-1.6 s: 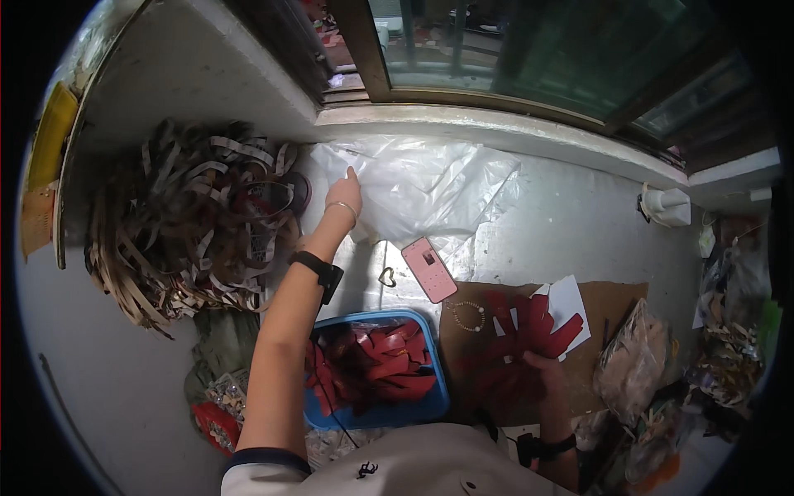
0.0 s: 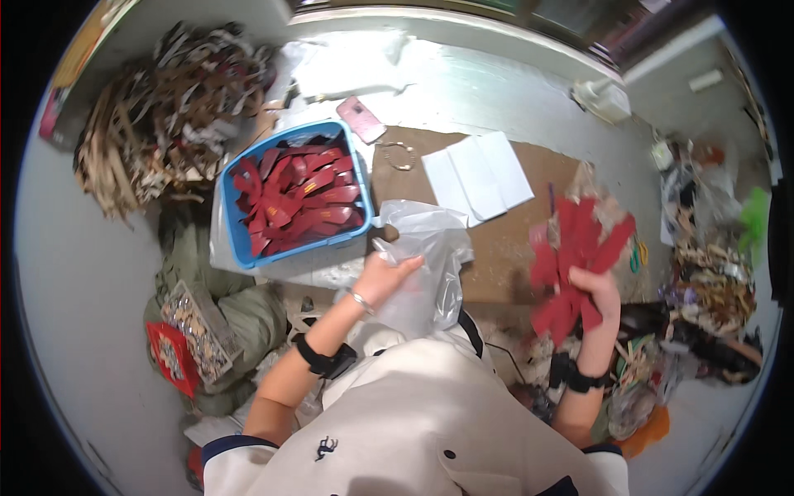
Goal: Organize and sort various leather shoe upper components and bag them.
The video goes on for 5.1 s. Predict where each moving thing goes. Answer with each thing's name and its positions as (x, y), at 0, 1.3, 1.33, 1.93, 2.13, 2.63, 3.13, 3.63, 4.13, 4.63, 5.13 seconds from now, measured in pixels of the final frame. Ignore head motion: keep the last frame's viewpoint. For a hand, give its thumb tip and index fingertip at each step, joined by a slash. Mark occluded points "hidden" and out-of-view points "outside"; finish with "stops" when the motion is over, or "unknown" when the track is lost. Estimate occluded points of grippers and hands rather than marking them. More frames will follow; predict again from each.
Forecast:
translucent plastic carrier bag: (422, 263) (414, 281) (407, 279) (397, 281) (381, 279) (361, 277) (366, 270) (380, 276) (362, 277) (410, 254) (387, 262)
bunch of red leather uppers: (574, 267) (474, 290) (444, 305) (413, 281) (404, 276) (389, 273) (373, 269) (387, 275) hidden hidden hidden
bunch of red leather uppers: hidden hidden hidden hidden (325, 189) (318, 199) (307, 206) (348, 131) (433, 256) (433, 259) (400, 264)
left hand: (424, 261)/(422, 266) (389, 267)/(403, 265) (387, 267)/(403, 265) (357, 298)/(358, 281) (333, 282)/(338, 264) (328, 285)/(335, 273) (333, 294)/(328, 289) (329, 266)/(355, 277) (347, 256)/(368, 245) (355, 273)/(365, 249) (322, 264)/(330, 247)
right hand: (565, 282)/(556, 255) (457, 286)/(446, 282) (424, 297)/(413, 290) (330, 220)/(332, 179) (315, 212)/(327, 155) (318, 240)/(319, 197) (317, 209)/(309, 178) (387, 145)/(381, 137) (408, 236)/(399, 226) (433, 241)/(433, 243) (383, 228)/(373, 203)

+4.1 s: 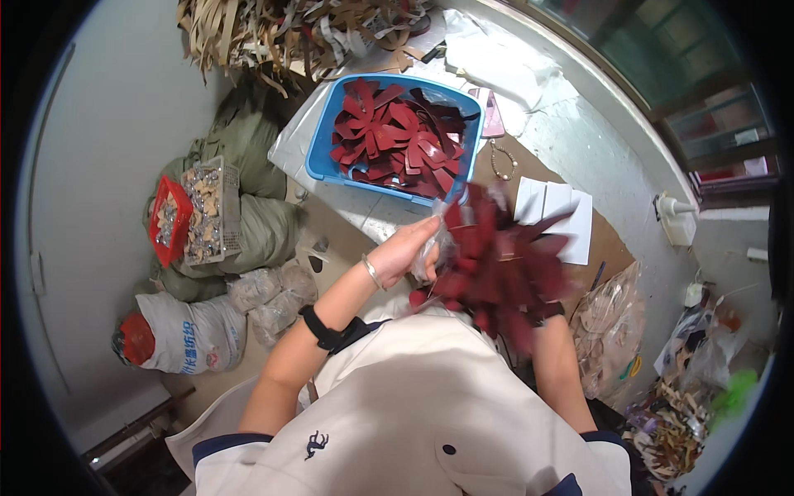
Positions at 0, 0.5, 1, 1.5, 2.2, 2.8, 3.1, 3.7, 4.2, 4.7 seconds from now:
translucent plastic carrier bag: (432, 246) (493, 249) (465, 244) (443, 233) (467, 242) (508, 233) (513, 221) (434, 201) (414, 194) (414, 194)
bunch of red leather uppers: (496, 263) (482, 266) (475, 253) (448, 242) (470, 260) hidden hidden hidden hidden hidden
bunch of red leather uppers: hidden hidden hidden (410, 148) (472, 128) (482, 269) (485, 253) (470, 225) stops
short red leather strip: hidden hidden hidden hidden (348, 38) (472, 72) (472, 72) (435, 66) (427, 46) hidden
bunch of red leather uppers: hidden hidden hidden hidden (390, 144) (390, 144) (390, 144) (390, 144) (397, 156) (400, 165)
left hand: (434, 219)/(451, 221) (439, 238)/(451, 223) (403, 213)/(415, 203) (430, 253)/(434, 231) (412, 216)/(437, 212) (472, 249)/(471, 234) (456, 203)/(457, 159) (377, 225)/(388, 214) (374, 156)/(361, 138) (388, 174)/(371, 161)
right hand: (485, 233)/(480, 221) (491, 251)/(488, 252) (482, 213)/(477, 188) (406, 171)/(392, 122) (493, 155)/(484, 130) (459, 242)/(453, 227) (448, 238)/(447, 219) (457, 82)/(452, 75) (452, 69)/(453, 67) (405, 163)/(428, 141)

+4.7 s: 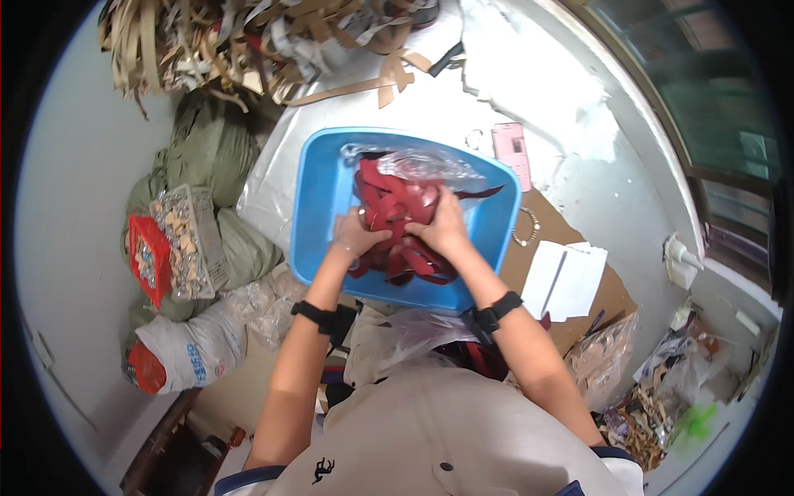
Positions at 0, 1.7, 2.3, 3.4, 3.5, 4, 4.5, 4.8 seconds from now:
translucent plastic carrier bag: (428, 337) (444, 346) (458, 356) (450, 322) stops
bunch of red leather uppers: (478, 357) (468, 373) hidden hidden hidden hidden hidden hidden
bunch of red leather uppers: (402, 223) (590, 327) (464, 341) (460, 346) stops
long dark red leather strip: (478, 193) (478, 193) (478, 193) (570, 150) (597, 177) (531, 266) (518, 308) (524, 309)
red multi-strap leather upper: hidden (403, 236) (403, 236) (344, 211) (335, 242) (505, 303) (448, 354) (459, 344)
red multi-strap leather upper: hidden (418, 264) (418, 264) (418, 264) (418, 264) (418, 264) (422, 244) (402, 249)
crumpled clear plastic bag: (419, 164) (419, 164) (419, 164) (433, 168) (420, 181) (405, 200) stops
left hand: (388, 239)/(365, 210) (403, 358)/(397, 357) (421, 385)/(431, 367) (313, 227)/(301, 203) (297, 249)/(281, 214) (493, 347)/(476, 344) (419, 265)/(401, 243) (406, 248)/(402, 226)
right hand: (409, 225)/(437, 190) (605, 358)/(607, 338) (466, 364)/(451, 324) (547, 156)/(549, 142) (584, 182)/(575, 174) (519, 288)/(508, 285) (460, 366)/(458, 350) (531, 344)/(531, 340)

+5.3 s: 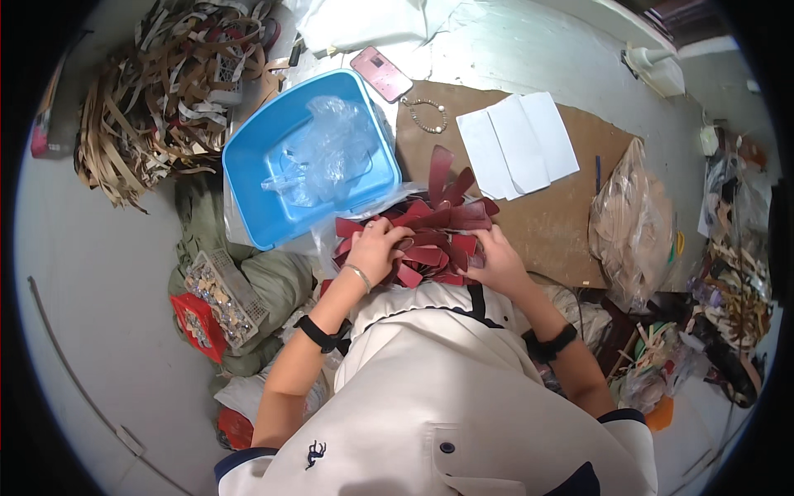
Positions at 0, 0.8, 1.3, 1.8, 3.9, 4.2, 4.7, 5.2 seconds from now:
translucent plastic carrier bag: (385, 223) (419, 244) (420, 256) (412, 261) (429, 229) (433, 224) (434, 227) (423, 228)
bunch of red leather uppers: (422, 238) (418, 252) (422, 277) (414, 278) hidden hidden hidden hidden
left hand: (400, 252)/(409, 233) (349, 271)/(349, 266) (352, 298)/(363, 280) (334, 305)/(340, 292) (446, 250)/(444, 236) (416, 233)/(420, 239) (391, 220)/(384, 221) (409, 235)/(407, 225)
right hand: (465, 266)/(472, 233) (511, 237)/(513, 230) (493, 243)/(491, 240) (514, 270)/(515, 262) (451, 270)/(450, 271) (427, 247)/(429, 242) (433, 269)/(440, 266) (422, 258)/(412, 253)

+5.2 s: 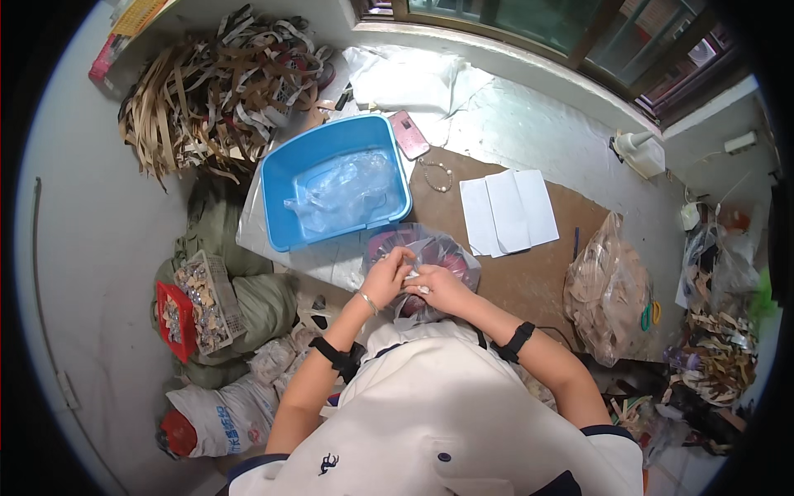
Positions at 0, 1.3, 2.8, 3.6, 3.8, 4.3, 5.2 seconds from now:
translucent plastic carrier bag: (419, 268) (426, 271) (557, 139) stops
white lined notebook: (509, 212) (509, 212) (509, 212) (513, 215) (542, 215) (539, 219) (568, 268)
blue pen: (576, 242) (576, 242) (571, 239) (563, 239) (575, 243) (565, 248) (667, 326)
clear bag of beige leather pieces: (608, 289) (608, 289) (608, 289) (608, 289) (608, 289) (608, 289) (598, 301)
left hand: (407, 266)/(408, 257) (416, 280)/(418, 277) (495, 133)/(481, 120) (489, 229)/(483, 223) (535, 237)/(536, 229) (514, 225)/(499, 204) (539, 294)/(552, 286)
right hand: (414, 289)/(406, 284) (429, 288)/(431, 283) (567, 251)/(574, 246) (551, 241)/(556, 243) (563, 244)/(562, 237) (553, 247)/(552, 239) (658, 323)/(662, 315)

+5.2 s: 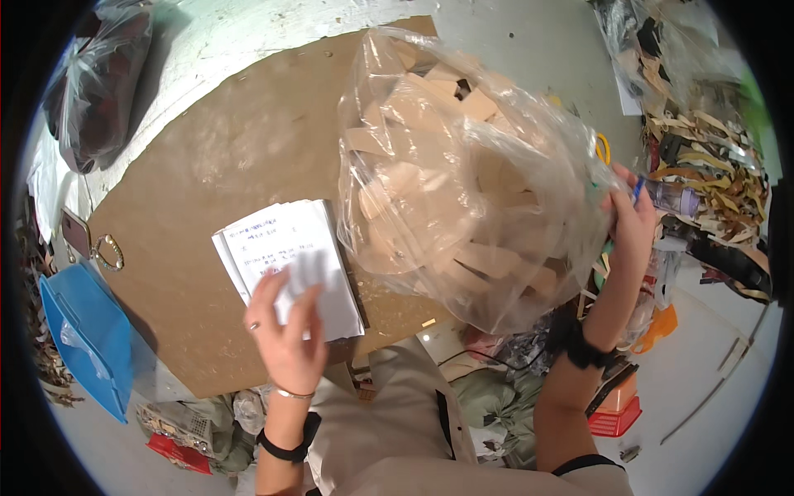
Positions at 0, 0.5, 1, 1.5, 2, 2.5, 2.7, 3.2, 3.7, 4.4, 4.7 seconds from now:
blue pen: (638, 190) (632, 201) (683, 233) (586, 211) (586, 202) (545, 153) (545, 164) (563, 146) (551, 137) (588, 101) (611, 161)
clear bag of beige leather pieces: (471, 184) (466, 188) (456, 185) (454, 188) (445, 197) (442, 186) (438, 186) (451, 185) (442, 182) (452, 187) (457, 192)
bunch of beige leather uppers: hidden (485, 178) (475, 180) (464, 183) (380, 126) (354, 153) (411, 148) (427, 97) (344, 107) (350, 95) (354, 83)
left hand: (303, 314)/(311, 289) (356, 276)/(375, 260) (495, 343)/(469, 324) (443, 225)/(427, 188) (392, 172)/(374, 164) (427, 200)/(385, 175) (426, 200)/(396, 112) (445, 158)/(413, 98) (392, 108)/(394, 109) (393, 112)/(383, 108) (378, 106)/(376, 106)
right hand: (615, 189)/(617, 167) (610, 206)/(605, 188) (649, 233)/(662, 203) (567, 209)/(581, 165) (547, 208)/(565, 158) (521, 168)/(550, 100) (516, 185)/(515, 124) (539, 166)/(584, 89) (518, 166)/(538, 77) (551, 92)/(590, 38) (594, 141)/(612, 121)

